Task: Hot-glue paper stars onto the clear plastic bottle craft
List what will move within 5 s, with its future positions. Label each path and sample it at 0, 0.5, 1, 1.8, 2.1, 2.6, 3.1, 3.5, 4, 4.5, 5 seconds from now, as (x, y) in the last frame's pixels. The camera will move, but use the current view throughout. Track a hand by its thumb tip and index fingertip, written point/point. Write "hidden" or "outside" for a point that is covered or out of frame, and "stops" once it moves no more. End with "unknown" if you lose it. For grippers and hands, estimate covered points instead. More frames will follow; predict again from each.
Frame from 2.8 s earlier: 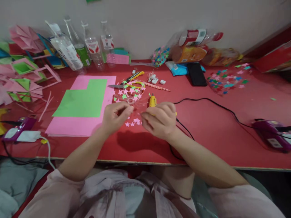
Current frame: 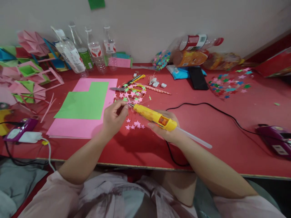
yellow hot glue gun: (154, 116) (154, 117) (154, 117) (156, 109) (153, 99) stops
small pink paper star: (129, 106) (129, 106) (129, 106) (132, 106) (137, 113) (140, 120) (144, 113) (142, 114) stops
left hand: (127, 106)/(127, 111) (126, 106)/(127, 111) (126, 106)/(128, 110) (129, 108)/(129, 112) (135, 114)/(134, 118) (138, 119)/(137, 123) (136, 115)/(138, 111) (137, 113)/(140, 108) (137, 114)/(141, 110) (139, 114)/(141, 113) (138, 113)/(141, 113)

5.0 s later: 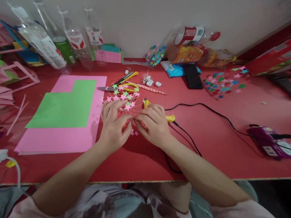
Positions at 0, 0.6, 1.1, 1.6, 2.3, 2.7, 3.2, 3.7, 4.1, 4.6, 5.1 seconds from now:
left hand: (129, 120)/(133, 119) (129, 120)/(131, 120) (127, 118)/(129, 121) (129, 118)/(129, 120) (127, 116)/(128, 120) (127, 117)/(129, 117) (124, 116)/(128, 114) (123, 111)/(126, 103) (121, 110)/(123, 101) (121, 112)/(123, 109) (123, 111)/(121, 108)
right hand: (136, 118)/(135, 120) (135, 118)/(134, 120) (137, 117)/(134, 116) (136, 118)/(133, 116) (134, 119)/(131, 115) (132, 118)/(131, 117) (134, 118)/(131, 117) (129, 120)/(129, 105) (131, 120)/(132, 107) (129, 121)/(130, 108) (131, 121)/(132, 109)

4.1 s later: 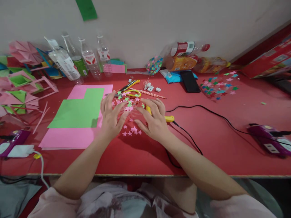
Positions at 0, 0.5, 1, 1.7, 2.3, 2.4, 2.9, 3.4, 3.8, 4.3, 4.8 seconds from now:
left hand: (127, 111)/(128, 104) (126, 112)/(128, 110) (128, 112)/(127, 110) (129, 113)/(128, 107) (127, 114)/(125, 111) (126, 114)/(125, 111) (127, 115)/(124, 112) (125, 114)/(124, 109) (118, 109)/(117, 105) (117, 108)/(114, 116) (117, 110)/(116, 119)
right hand: (135, 120)/(135, 109) (133, 121)/(134, 110) (135, 120)/(135, 110) (136, 113)/(135, 112) (131, 110)/(132, 110) (132, 110)/(133, 110) (134, 113)/(133, 109) (141, 110)/(138, 103) (150, 104)/(147, 104) (134, 131)/(137, 132) (132, 133)/(136, 133)

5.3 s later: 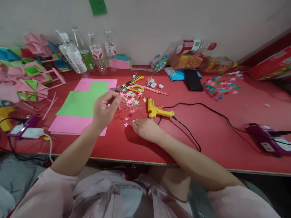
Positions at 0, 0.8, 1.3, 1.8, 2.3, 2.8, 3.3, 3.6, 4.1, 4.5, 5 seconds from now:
yellow hot glue gun: (153, 110) (153, 110) (152, 109) (165, 103) (151, 121) (149, 122) (148, 122) (148, 123) (148, 123) (148, 123) (162, 112)
small pink paper star: (134, 122) (134, 121) (123, 108) stops
left hand: (120, 97)/(119, 106) (132, 122)/(131, 129) (121, 108)/(121, 115) (123, 110)/(124, 116) (123, 111)/(125, 116) (123, 110)/(124, 115) (123, 110)/(124, 116) (123, 110)/(124, 116) (122, 110)/(123, 117) (122, 110)/(123, 116) (120, 110)/(121, 115)
right hand: (133, 124)/(136, 128) (140, 124)/(135, 122) (161, 114)/(158, 110) (155, 107)/(158, 108) (142, 124)/(148, 126) (140, 124)/(150, 127) (139, 124)/(151, 127) (140, 125)/(150, 128) (140, 125)/(151, 128) (140, 125)/(151, 128) (151, 113)/(158, 115)

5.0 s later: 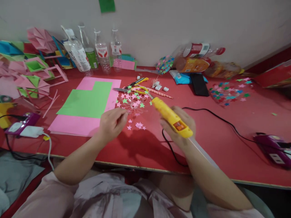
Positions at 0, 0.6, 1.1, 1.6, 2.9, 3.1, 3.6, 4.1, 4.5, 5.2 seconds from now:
yellow hot glue gun: (171, 117) (156, 115) (154, 110) stops
small pink paper star: (129, 112) (130, 114) (135, 122) (136, 121) (134, 114) (133, 114) stops
left hand: (125, 113)/(127, 118) (127, 117)/(127, 121) (131, 123)/(129, 127) (131, 117)/(130, 123) (129, 117)/(133, 115) (129, 117)/(133, 116) (129, 117)/(132, 116) (130, 115)/(131, 116) (130, 115)/(130, 115) (129, 114)/(129, 113)
right hand: (159, 118)/(166, 121) (162, 117)/(162, 114) (138, 122)/(137, 125) (141, 120)/(138, 122) (136, 113)/(136, 115) (136, 113)/(135, 115) (136, 112)/(135, 113) (148, 104)/(146, 101) stops

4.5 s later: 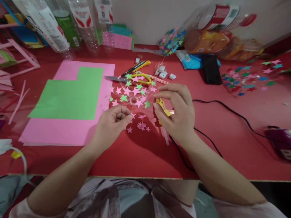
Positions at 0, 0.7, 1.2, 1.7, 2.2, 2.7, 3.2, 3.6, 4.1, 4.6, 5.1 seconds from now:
left hand: (130, 116)/(129, 117) (129, 114)/(128, 114) (130, 112)/(128, 115) (128, 112)/(131, 108) (124, 110)/(129, 102) (122, 109)/(127, 104) (120, 108)/(125, 103) (123, 109)/(122, 107) (119, 107)/(122, 105) (114, 106)/(119, 103) (111, 101)/(111, 97)
right hand: (156, 103)/(153, 98) (157, 103)/(153, 98) (157, 103)/(153, 98) (157, 103)/(153, 99) (157, 105)/(153, 101) (155, 109)/(149, 105) stops

